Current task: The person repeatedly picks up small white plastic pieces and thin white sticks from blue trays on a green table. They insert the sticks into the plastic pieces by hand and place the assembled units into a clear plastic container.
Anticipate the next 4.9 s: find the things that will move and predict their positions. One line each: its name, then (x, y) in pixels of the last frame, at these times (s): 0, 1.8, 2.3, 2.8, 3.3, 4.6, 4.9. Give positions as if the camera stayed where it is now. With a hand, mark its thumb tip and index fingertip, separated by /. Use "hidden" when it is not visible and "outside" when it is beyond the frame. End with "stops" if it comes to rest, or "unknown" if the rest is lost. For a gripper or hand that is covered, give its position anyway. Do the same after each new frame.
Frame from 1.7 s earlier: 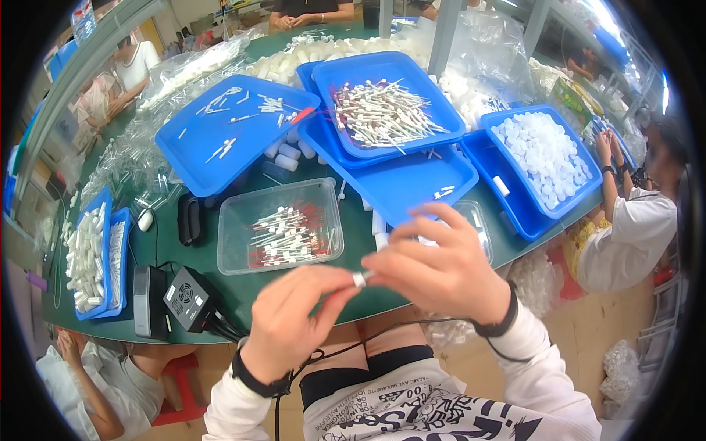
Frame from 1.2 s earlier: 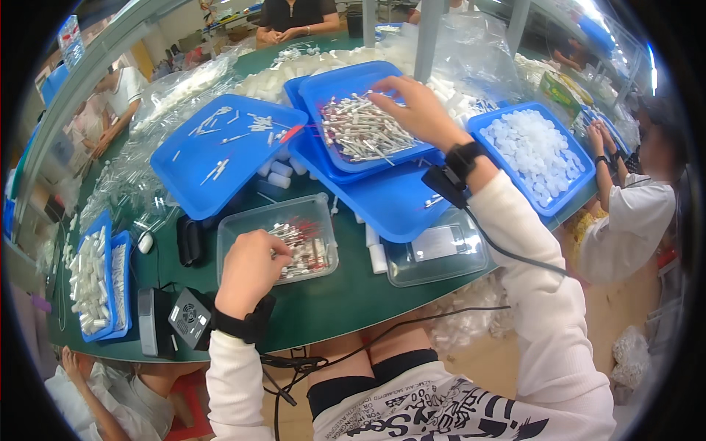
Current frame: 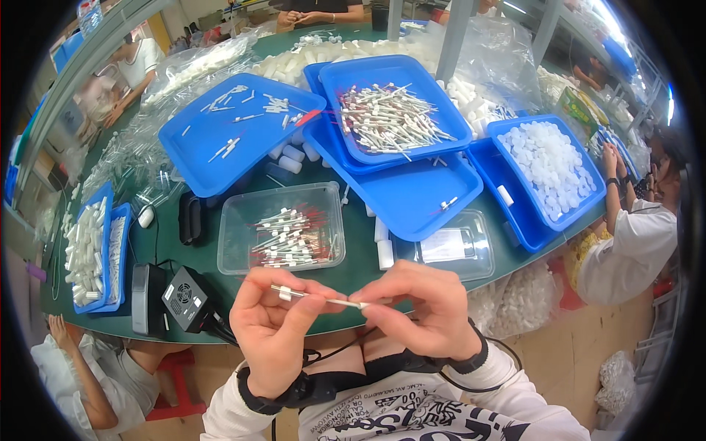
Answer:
thin white stick with collar and red tip: (316, 298) (345, 268) hidden hidden hidden hidden hidden
thin white stick with collar and red tip: hidden hidden hidden hidden (283, 217) (342, 272) (349, 274)
small white plastic sleeve: hidden hidden hidden hidden (427, 170) (385, 264) hidden
left hand: (315, 300)/(297, 284) (320, 286)/(312, 247) (288, 233)/(291, 218) (284, 219)/(279, 213) (280, 225)/(277, 218) (309, 276)/(319, 267) (324, 289)/(325, 270)
right hand: (365, 313)/(360, 298) (368, 256)/(361, 248) (387, 99)/(381, 84) (427, 171)/(436, 164) (430, 175)/(430, 170) (389, 269)/(373, 254) (396, 270)/(381, 253)

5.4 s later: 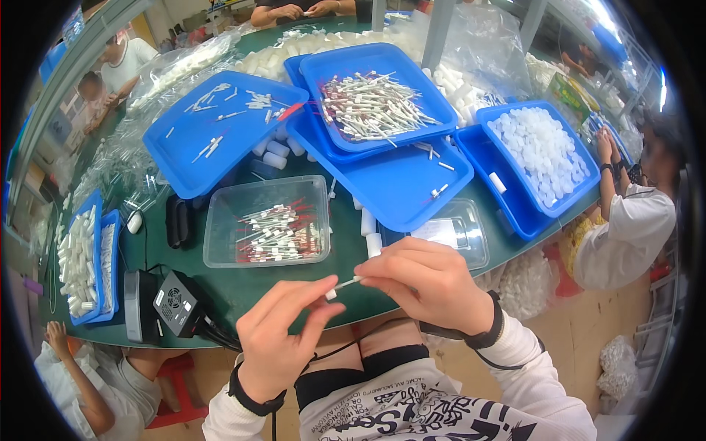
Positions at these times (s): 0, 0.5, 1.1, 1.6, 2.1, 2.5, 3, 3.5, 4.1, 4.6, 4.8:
thin white stick with collar and red tip: (343, 286) (351, 303) hidden hidden hidden hidden hidden hidden hidden hidden hidden
thin white stick with collar and red tip: hidden hidden hidden hidden (261, 194) (291, 259) (307, 260) (321, 258) (338, 276) (333, 307) (328, 296)
small white plastic sleeve: hidden hidden hidden hidden (430, 161) (341, 260) (347, 263) hidden hidden hidden hidden
left hand: (328, 299)/(333, 276) (330, 310)/(343, 293) (278, 233)/(280, 221) (270, 224)/(270, 214) (263, 198)/(261, 184) (266, 255)/(269, 237) (287, 258)/(284, 246) (306, 256)/(302, 245) (322, 288)/(320, 277) (324, 313)/(323, 300) (328, 306)/(325, 280)
right hand: (372, 281)/(367, 273) (365, 302)/(353, 287) (362, 91)/(362, 84) (446, 167)/(445, 162) (433, 172)/(435, 164) (349, 266)/(334, 247) (358, 269)/(343, 250) (356, 266)/(349, 248) (357, 272)/(364, 261) (335, 312)/(335, 294) (336, 299)/(328, 286)

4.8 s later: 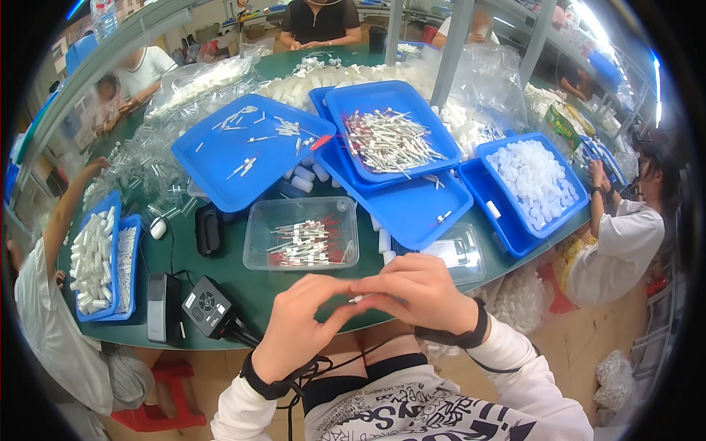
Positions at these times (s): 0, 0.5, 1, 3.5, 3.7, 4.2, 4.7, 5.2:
small white plastic sleeve: hidden hidden hidden (377, 277) (392, 280) (405, 285) (407, 289) hidden
left hand: (356, 307)/(354, 286) (303, 246)/(303, 238) (300, 242)/(300, 238) outside/(112, 415) (290, 209)/(290, 203) (309, 216)/(304, 212) (342, 272)/(329, 262) (369, 284)/(359, 267)
right hand: (363, 301)/(360, 289) (391, 117)/(391, 106) (445, 194)/(436, 188) (388, 283)/(381, 272) (400, 288)/(392, 278) (411, 291)/(404, 284) (410, 296)/(392, 278) (395, 283)/(389, 265)

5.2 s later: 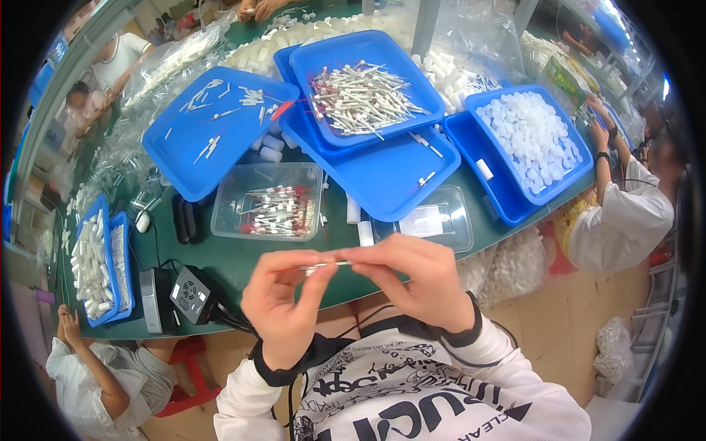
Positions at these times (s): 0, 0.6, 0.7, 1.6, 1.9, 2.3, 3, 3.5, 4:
thin white stick with collar and red tip: (329, 265) (362, 296) (365, 295) hidden hidden hidden hidden hidden hidden
thin white stick with collar and red tip: hidden hidden hidden hidden (280, 216) (305, 259) (345, 262) (348, 261) (344, 246)
small white plastic sleeve: hidden hidden hidden hidden hidden (426, 140) (361, 256) (364, 260) hidden
left hand: (329, 271)/(315, 254) (349, 298)/(349, 287) (350, 299)/(351, 287) (271, 198)/(266, 193) (277, 217)/(285, 213) (290, 242)/(311, 241) (327, 270)/(341, 255) (327, 275)/(339, 260) (328, 264)/(329, 235)
right hand: (358, 268)/(349, 251) (380, 293)/(375, 278) (373, 303)/(365, 277) (434, 143)/(433, 137) (423, 151)/(426, 145) (434, 146)/(438, 144) (372, 263)/(356, 250) (375, 268)/(360, 252) (370, 245)/(370, 231)

